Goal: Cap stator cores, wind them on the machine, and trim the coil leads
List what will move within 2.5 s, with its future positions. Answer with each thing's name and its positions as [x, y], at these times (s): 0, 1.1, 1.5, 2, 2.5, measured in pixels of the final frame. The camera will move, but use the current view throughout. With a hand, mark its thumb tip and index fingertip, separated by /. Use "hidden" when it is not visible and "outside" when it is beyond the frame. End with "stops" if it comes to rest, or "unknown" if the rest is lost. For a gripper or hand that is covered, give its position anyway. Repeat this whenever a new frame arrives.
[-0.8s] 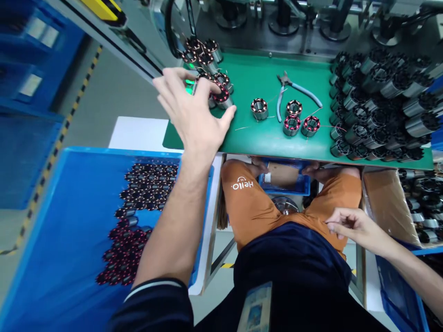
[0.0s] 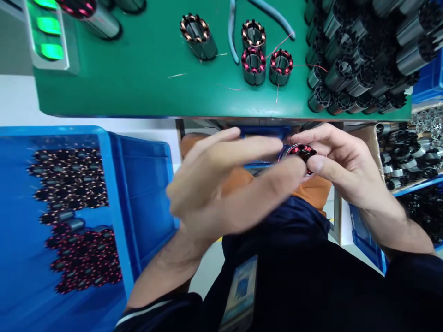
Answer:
red-wound stator: [301, 159] [303, 169] [303, 172] [295, 182] [287, 167]
left hand: [295, 185]/[289, 158] [279, 154]/[277, 155] [277, 159]/[271, 166] [307, 196]/[309, 165] [320, 167]/[302, 152]
right hand: [297, 161]/[289, 142] [302, 170]/[293, 145] [301, 174]/[291, 146] [293, 183]/[295, 169] [300, 180]/[303, 174]

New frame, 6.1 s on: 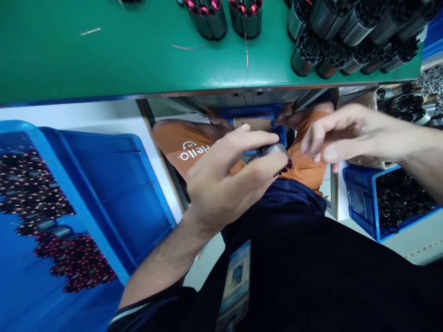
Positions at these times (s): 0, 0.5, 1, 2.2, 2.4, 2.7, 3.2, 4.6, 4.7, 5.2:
red-wound stator: [277, 159] [247, 146] [157, 16] stops
red-wound stator: hidden outside outside [291, 144] [309, 116] [301, 132] [296, 148] [278, 147] stops
left hand: [276, 163]/[285, 165] [254, 150]/[249, 143] outside [213, 183]/[174, 174] [259, 164]/[245, 160] [278, 141]/[264, 133] [280, 134]/[274, 133] unknown
right hand: [309, 166]/[313, 164] [318, 142]/[346, 151] [300, 183]/[309, 187] [274, 136]/[267, 104] [303, 107]/[292, 72] [280, 142]/[292, 81] [281, 149]/[283, 103] [286, 158]/[285, 146] [288, 149]/[289, 155] [291, 140]/[294, 146]

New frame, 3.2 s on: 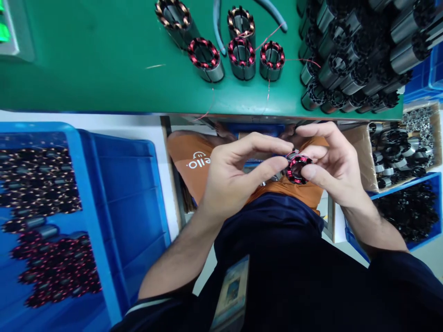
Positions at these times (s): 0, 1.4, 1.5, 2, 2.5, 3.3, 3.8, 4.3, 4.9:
red-wound stator: [298, 167] [282, 165] [281, 165] [279, 164] [281, 173] [291, 180] [304, 184] [286, 180] [293, 179]
right hand: [293, 170]/[294, 133] [296, 177]/[296, 168] [298, 170]/[297, 174] [301, 163]/[302, 168] [286, 169]/[285, 162] [297, 184]/[306, 182] [308, 202]/[309, 202] [309, 187]/[334, 185] [302, 185]/[333, 190]

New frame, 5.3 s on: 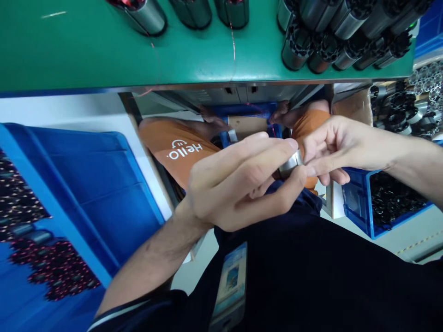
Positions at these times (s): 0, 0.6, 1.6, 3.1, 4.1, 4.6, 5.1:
red-wound stator: [291, 161] [286, 167] [214, 18] stops
copper-wound stator: hidden hidden outside [300, 110] [276, 148] [269, 157] [256, 151]
left hand: [292, 167]/[293, 169] [286, 172]/[294, 168] outside [259, 152]/[259, 155] [264, 134]/[264, 147] [295, 183]/[276, 116] unknown
right hand: [295, 181]/[305, 178] [296, 185]/[316, 183] [285, 189]/[288, 191] [293, 91]/[279, 89] [269, 157]/[267, 114] [259, 162]/[257, 128] [275, 163]/[276, 146]

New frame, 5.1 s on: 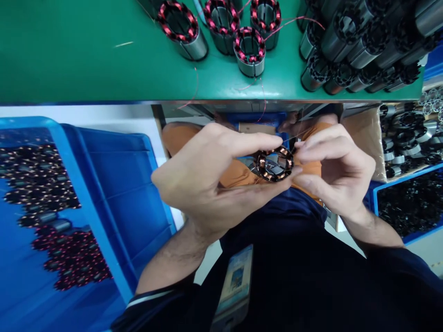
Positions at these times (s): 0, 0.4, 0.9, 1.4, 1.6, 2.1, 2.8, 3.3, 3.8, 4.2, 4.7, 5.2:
copper-wound stator: [277, 164] [268, 159] [266, 158] [270, 167] [277, 163] [289, 183] [283, 178] [286, 179] [291, 175] [290, 169] [242, 152] [138, 34]
right hand: [293, 176]/[295, 160] [296, 163]/[300, 156] [296, 152]/[294, 151] [281, 163]/[278, 160] [291, 173]/[290, 168] [299, 179]/[316, 159] [303, 183]/[328, 188] [302, 183]/[325, 189] [296, 194]/[317, 193] [322, 197]/[324, 179] unknown

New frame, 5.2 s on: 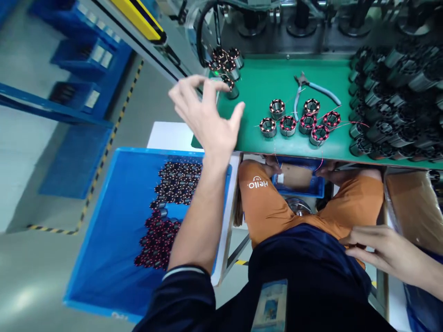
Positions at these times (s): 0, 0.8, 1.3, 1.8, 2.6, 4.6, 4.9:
copper-wound stator: [229, 87] [333, 207] [345, 197] [339, 200] [346, 202] hidden [312, 194]
left hand: [249, 99]/[222, 114] [336, 212]/[341, 203] [309, 202]/[327, 207] unknown
right hand: [343, 250]/[346, 255] [333, 206]/[329, 176] [354, 196]/[346, 177] [352, 195]/[343, 182] [347, 221]/[354, 178] [339, 217]/[344, 201] [336, 193]/[329, 189]

